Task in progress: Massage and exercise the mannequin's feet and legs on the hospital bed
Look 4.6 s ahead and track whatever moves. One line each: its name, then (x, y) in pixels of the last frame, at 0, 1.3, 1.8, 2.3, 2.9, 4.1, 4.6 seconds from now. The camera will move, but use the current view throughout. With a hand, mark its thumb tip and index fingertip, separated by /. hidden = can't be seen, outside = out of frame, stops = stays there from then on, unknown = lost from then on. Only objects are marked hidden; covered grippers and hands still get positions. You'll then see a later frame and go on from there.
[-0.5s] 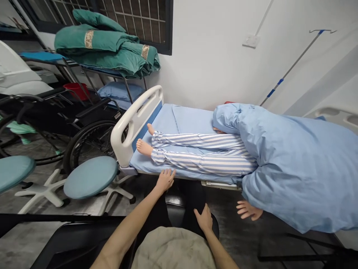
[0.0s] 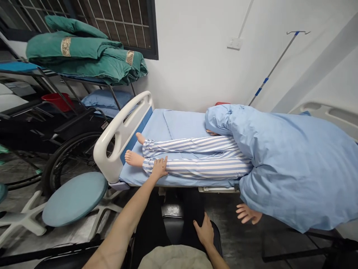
mannequin's left leg in striped pajamas: (190, 167) (187, 170) (187, 170) (195, 158) (197, 153) (195, 160) (194, 160)
left hand: (167, 172)/(167, 156) (155, 170)/(153, 163) (159, 173)/(164, 164) (159, 157)/(164, 149) (168, 161)/(170, 150) (158, 151)/(165, 144) (157, 154)/(164, 146)
right hand: (197, 221)/(204, 213) (197, 221)/(202, 212) (196, 221)/(202, 212) (198, 186)/(198, 179) (216, 169)/(216, 164) (209, 173)/(211, 172) (208, 172)/(210, 171)

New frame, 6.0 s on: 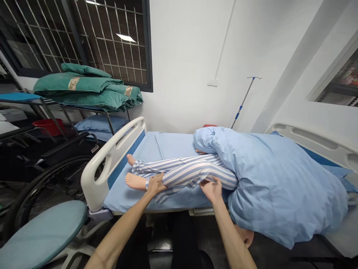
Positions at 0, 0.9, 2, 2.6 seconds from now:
mannequin's left leg in striped pajamas: (189, 172) (184, 178) (192, 171) (186, 175)
left hand: (166, 185)/(165, 175) (149, 173)/(157, 165) (170, 186)/(168, 177) (159, 186)/(160, 175)
right hand: (212, 176)/(209, 176) (197, 188)/(198, 187) (211, 177)/(208, 174) (208, 180)/(205, 180)

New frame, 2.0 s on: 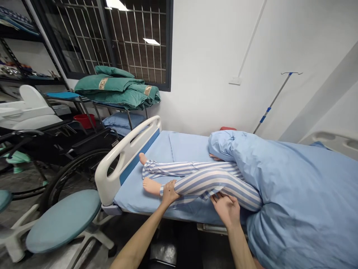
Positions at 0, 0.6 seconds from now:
mannequin's left leg in striped pajamas: (205, 182) (198, 185)
left hand: (179, 194)/(178, 183) (167, 192)/(169, 180)
right hand: (228, 195)/(224, 190) (223, 198)/(220, 197)

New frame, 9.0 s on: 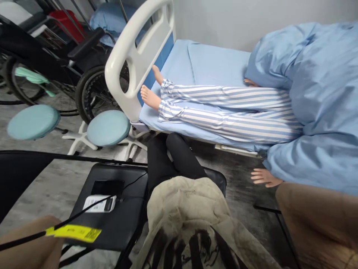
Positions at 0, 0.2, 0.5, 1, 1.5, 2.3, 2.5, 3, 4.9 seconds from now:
right hand: (268, 178)/(255, 163) (279, 158)/(264, 152) unknown

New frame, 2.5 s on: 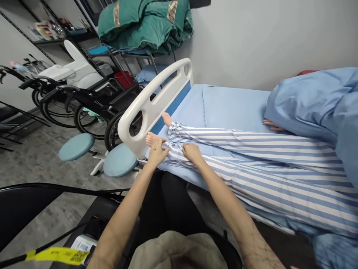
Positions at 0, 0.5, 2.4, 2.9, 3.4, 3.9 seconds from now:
left hand: (168, 148)/(167, 143) (182, 151)/(182, 151) (156, 136)/(164, 135) (162, 131)/(168, 134) (177, 128)/(181, 130) unknown
right hand: (184, 148)/(184, 149) (185, 149)/(186, 149) (174, 127)/(178, 132) unknown

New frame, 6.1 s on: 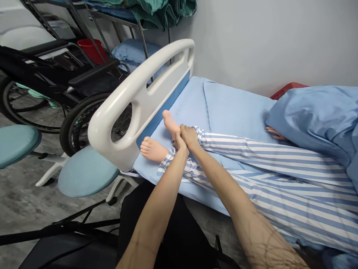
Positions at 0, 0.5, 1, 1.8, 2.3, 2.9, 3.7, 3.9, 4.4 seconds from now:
left hand: (149, 138)/(156, 140) (176, 132)/(177, 136) (181, 130)/(182, 135) unknown

